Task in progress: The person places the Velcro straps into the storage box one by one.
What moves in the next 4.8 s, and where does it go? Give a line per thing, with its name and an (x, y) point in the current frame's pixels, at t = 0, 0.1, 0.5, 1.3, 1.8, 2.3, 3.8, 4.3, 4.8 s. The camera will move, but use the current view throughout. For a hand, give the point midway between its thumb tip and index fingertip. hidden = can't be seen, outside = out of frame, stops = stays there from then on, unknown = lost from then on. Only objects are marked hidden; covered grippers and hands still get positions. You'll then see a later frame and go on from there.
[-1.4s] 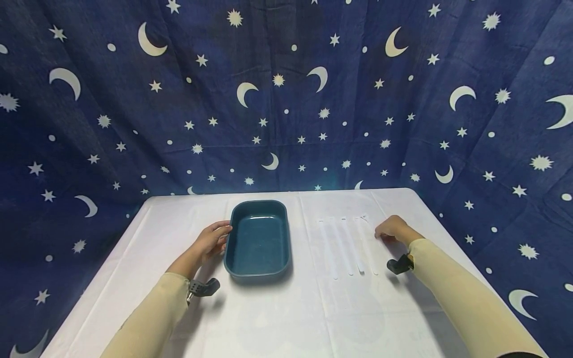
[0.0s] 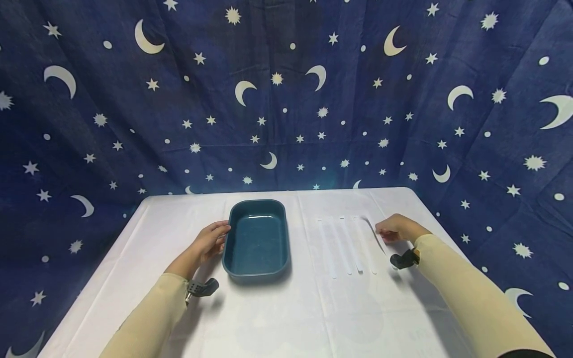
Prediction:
white Velcro strap: (377, 235) (377, 234) (378, 231) (365, 228) (352, 223) (341, 223) (295, 217) (282, 219) (270, 222)
right hand: (382, 235) (382, 235) (382, 232) (370, 223) (355, 223) (343, 222) (298, 218) (284, 221) (272, 223)

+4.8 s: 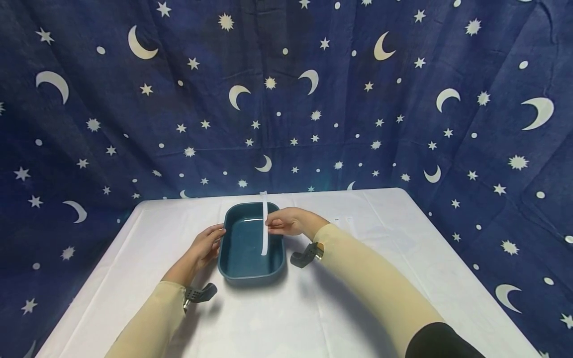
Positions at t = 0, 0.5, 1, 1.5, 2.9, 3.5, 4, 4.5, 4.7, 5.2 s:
white Velcro strap: (265, 224) (253, 229) (250, 234) (246, 237) (242, 246) stops
right hand: (267, 225) (254, 230) (252, 234) (247, 240) (245, 246) (248, 234) (283, 199) (331, 200) (343, 204) (359, 219)

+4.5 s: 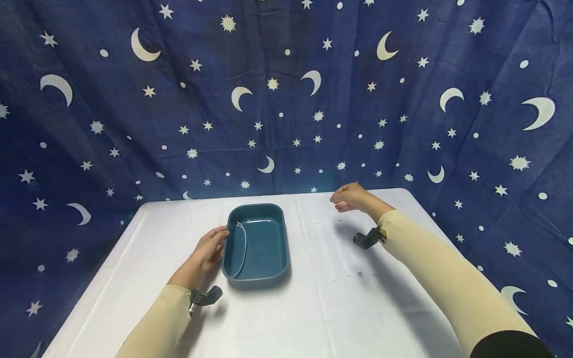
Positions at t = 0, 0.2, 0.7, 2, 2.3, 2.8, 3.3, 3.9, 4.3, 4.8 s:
right hand: (334, 201) (346, 205) (363, 221) (365, 240) stops

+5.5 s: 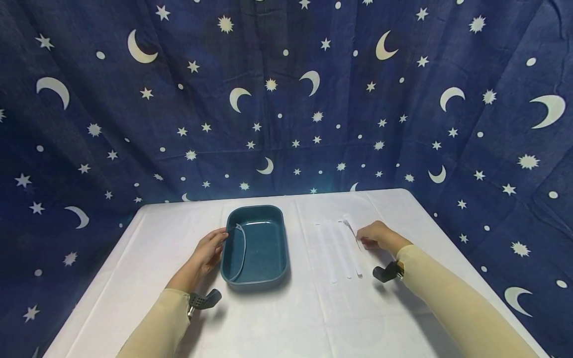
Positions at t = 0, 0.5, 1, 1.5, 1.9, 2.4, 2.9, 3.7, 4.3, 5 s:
white Velcro strap: (359, 243) (359, 241) (361, 239) (361, 238) (356, 232) (341, 232) (319, 232) (293, 232) (277, 237) (265, 238)
right hand: (363, 240) (362, 238) (362, 235) (362, 232) (357, 226) (342, 226) (320, 224) (294, 225) (277, 229) (265, 231)

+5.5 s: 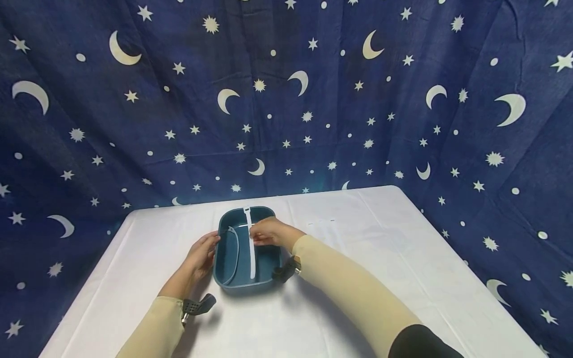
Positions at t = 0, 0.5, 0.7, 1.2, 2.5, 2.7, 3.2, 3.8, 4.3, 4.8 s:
white Velcro strap: (252, 243) (248, 244) (247, 245) (248, 250) stops
right hand: (252, 234) (250, 239) (249, 241) (250, 246) (263, 224) (282, 217) (326, 214) (345, 225) (346, 234) (344, 238)

